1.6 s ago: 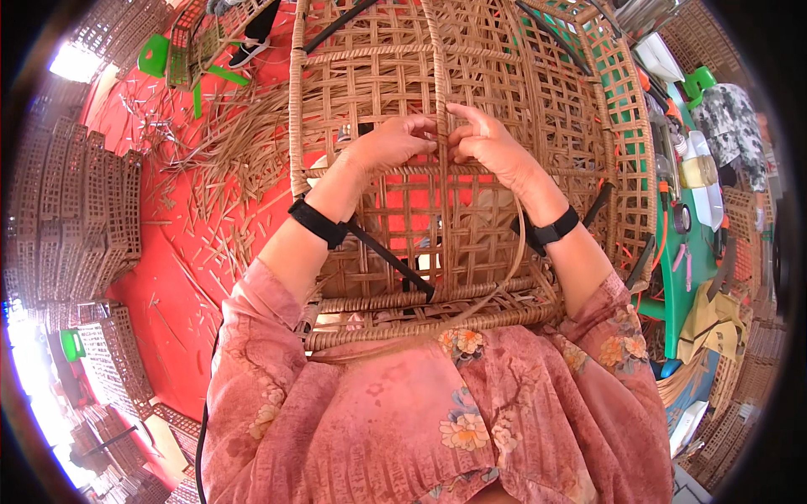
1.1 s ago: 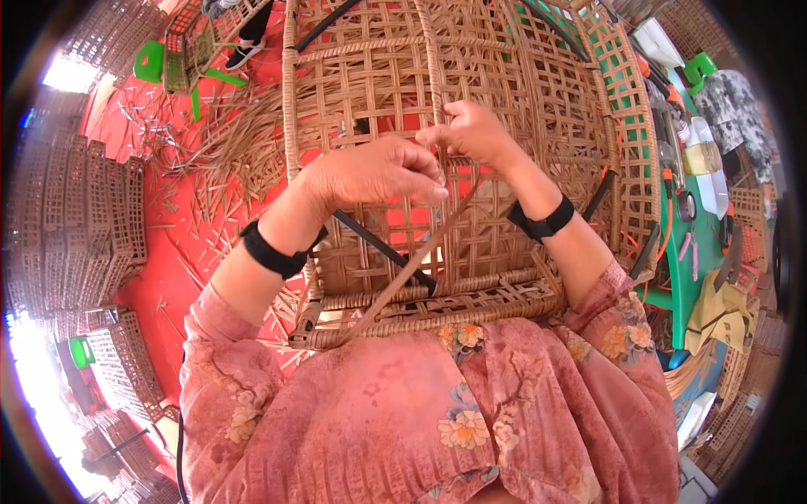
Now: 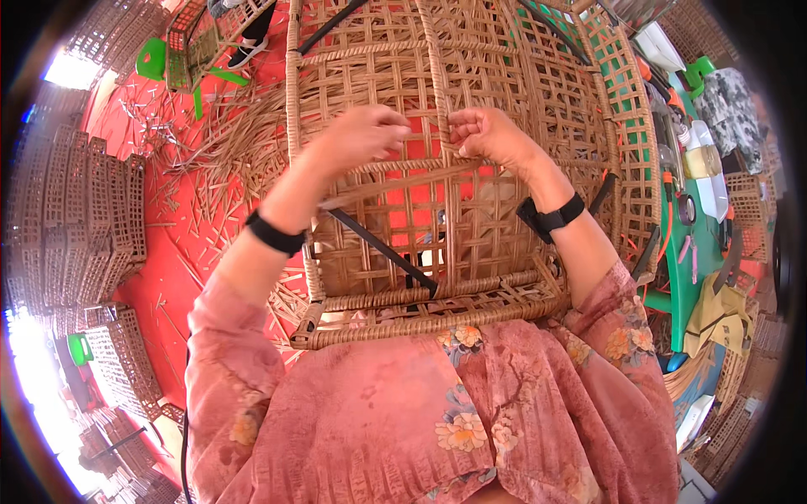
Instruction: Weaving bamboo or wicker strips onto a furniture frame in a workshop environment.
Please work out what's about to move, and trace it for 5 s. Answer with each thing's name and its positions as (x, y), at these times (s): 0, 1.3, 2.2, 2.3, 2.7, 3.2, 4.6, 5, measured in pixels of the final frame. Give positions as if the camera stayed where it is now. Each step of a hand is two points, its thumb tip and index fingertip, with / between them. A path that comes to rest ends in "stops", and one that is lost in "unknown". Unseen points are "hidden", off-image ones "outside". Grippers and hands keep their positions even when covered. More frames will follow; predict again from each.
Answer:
long flat brown wicker strip: (385, 185) (427, 206) (436, 223) (430, 219) (485, 244) (557, 281) (437, 236) (428, 243)
left hand: (404, 134)/(399, 135) (454, 138)/(448, 139) (450, 144)/(445, 140) (446, 149)/(444, 142) (428, 189)/(404, 181) (366, 330)/(341, 330) (455, 135)/(449, 142) (460, 158)/(452, 169)
right hand: (461, 151)/(447, 123) (464, 143)/(458, 107) (451, 132)/(454, 95) (453, 127)/(453, 92) (448, 125)/(452, 104) (466, 170)/(464, 157) (470, 195)/(472, 191) (470, 188)/(478, 199)

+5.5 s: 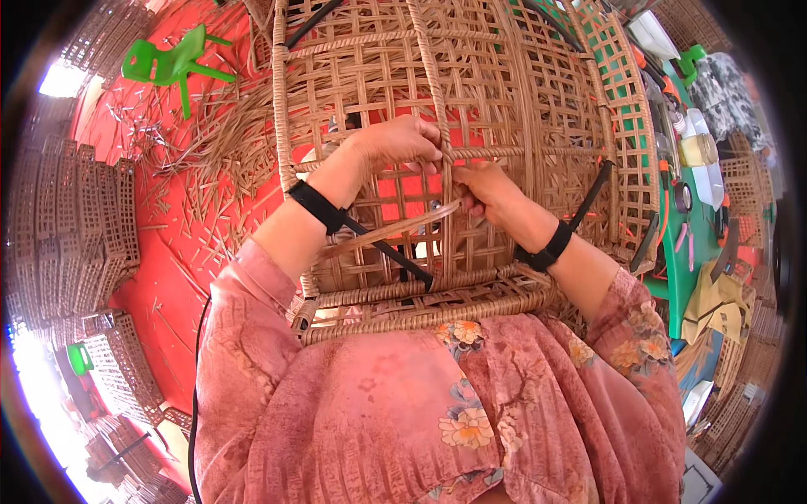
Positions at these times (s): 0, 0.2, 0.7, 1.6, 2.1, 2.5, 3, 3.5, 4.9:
long flat brown wicker strip: (403, 226) (398, 226) (390, 228) (367, 283) (393, 265) (416, 276) (428, 257) (429, 232) (442, 206)
left hand: (442, 157)/(442, 159) (436, 157)/(440, 156) (436, 164)/(436, 163) (452, 155)/(439, 161) (453, 154)/(443, 160) (435, 141)/(422, 134) (427, 161)/(428, 180) (408, 143)/(408, 167) (442, 182)/(445, 180)
right hand: (452, 173)/(454, 183) (452, 168)/(453, 181) (450, 166)/(447, 180) (472, 177)/(488, 176) (458, 176)/(452, 177) (458, 170)/(450, 164) (453, 159)/(439, 161) (458, 139)/(436, 162) (458, 165)/(463, 166)

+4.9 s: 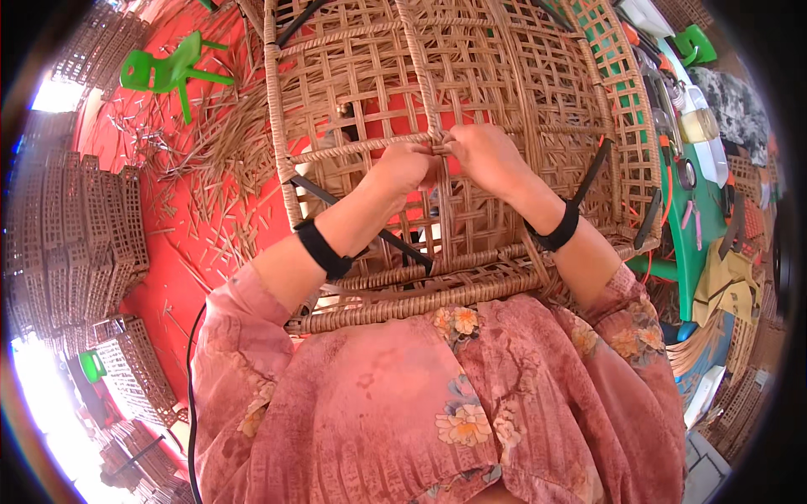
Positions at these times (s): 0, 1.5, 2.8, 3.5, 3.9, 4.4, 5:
long flat brown wicker strip: (441, 189) (478, 225) (474, 222) (472, 266) (477, 270) (493, 265) (494, 268)
left hand: (441, 165)/(444, 164) (434, 141)/(444, 147) (500, 242)/(488, 265) (444, 152)/(449, 158) stops
right hand: (456, 148)/(461, 148) (466, 145)/(466, 145) (432, 163)/(437, 154) (453, 155)/(444, 146) (451, 161)/(453, 157) (453, 159)/(453, 150) (450, 164)/(449, 133)

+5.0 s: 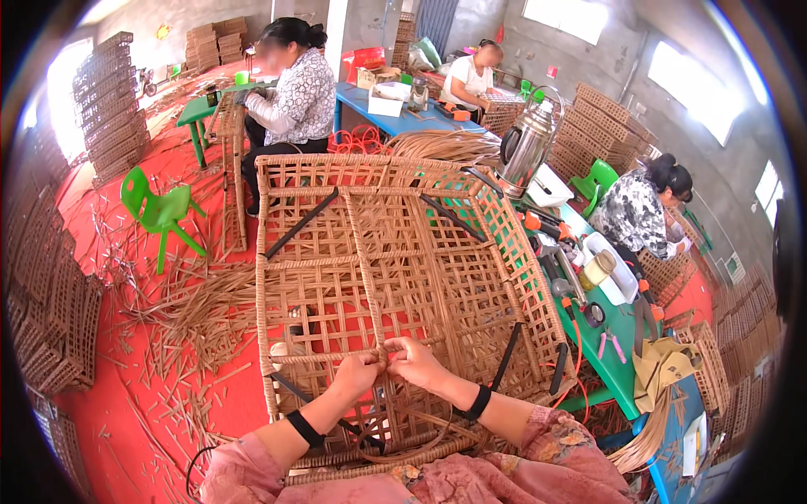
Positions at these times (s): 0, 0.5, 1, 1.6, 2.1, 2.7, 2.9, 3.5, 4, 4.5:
long flat brown wicker strip: (435, 441) (418, 421) (412, 415) (410, 388) (449, 335) (452, 335) (442, 344) (452, 339) (437, 340) (429, 373)
left hand: (384, 360)/(388, 364) (388, 388)/(374, 393) (388, 379)/(374, 390) (386, 365)/(378, 376) (390, 368)/(386, 371) (385, 372)/(379, 367) (384, 372)/(379, 367) (388, 375)/(385, 367) (385, 376)/(373, 368) (381, 374)/(375, 370)
right hand: (391, 367)/(388, 343) (377, 358)/(387, 343) (393, 370)/(386, 343) (399, 365)/(399, 354) (396, 370)/(408, 373) (388, 371)/(404, 370) (387, 369)/(402, 366) (389, 368)/(407, 366) (397, 375)/(403, 368) (470, 362)/(467, 358)

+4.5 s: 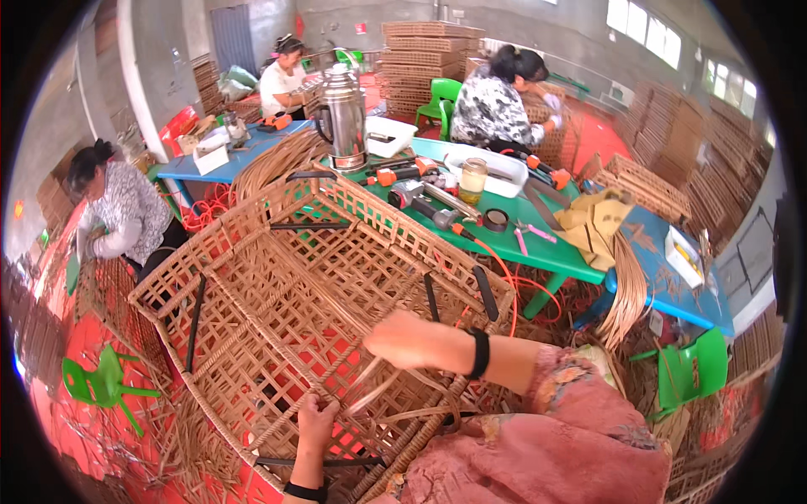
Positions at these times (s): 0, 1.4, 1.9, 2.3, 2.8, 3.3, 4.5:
long flat brown wicker strip: (372, 378) (394, 349) (382, 349) (376, 352) (371, 333) (363, 335) (379, 415)
left hand: (338, 402)/(333, 402) (348, 400)/(336, 399) (343, 401)/(333, 400) (347, 400)/(337, 402) (341, 403)/(332, 403) (341, 404)/(330, 401) (369, 433)/(367, 439)
right hand: (395, 350)/(390, 348) (638, 279)/(660, 261) (298, 250)/(286, 231) (337, 392)/(349, 389) (332, 401)/(349, 401) (335, 398)/(343, 402) (325, 401)/(348, 404)

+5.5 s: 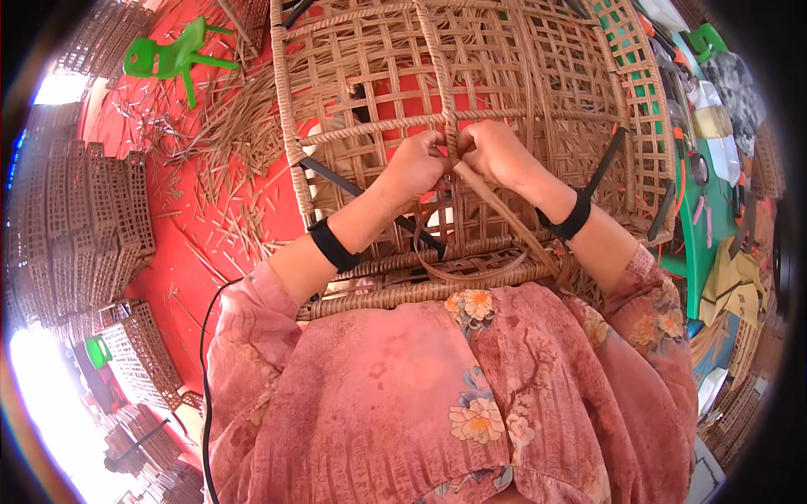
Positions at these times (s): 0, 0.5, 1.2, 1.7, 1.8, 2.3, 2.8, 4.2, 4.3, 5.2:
long flat brown wicker strip: (460, 277) (435, 265) (483, 269) (486, 239) (481, 242) (479, 239) (505, 265) (443, 264) (507, 216) (479, 223)
left hand: (458, 162)/(458, 149) (438, 181)/(429, 182) (453, 163)/(461, 163) (448, 171)/(460, 159) (450, 171)/(450, 161) (442, 182)/(434, 180) (478, 239)/(464, 256) (451, 206)/(443, 209) (464, 237)/(452, 238) (443, 187)/(450, 177)
right hand: (467, 159)/(464, 153) (451, 155)/(447, 143) (461, 154)/(460, 147) (450, 169)/(444, 150) (447, 170)/(438, 150) (442, 159)/(440, 148) (460, 186)/(460, 174) (452, 175)/(447, 162) (447, 181)/(448, 165) (452, 185)/(454, 184)

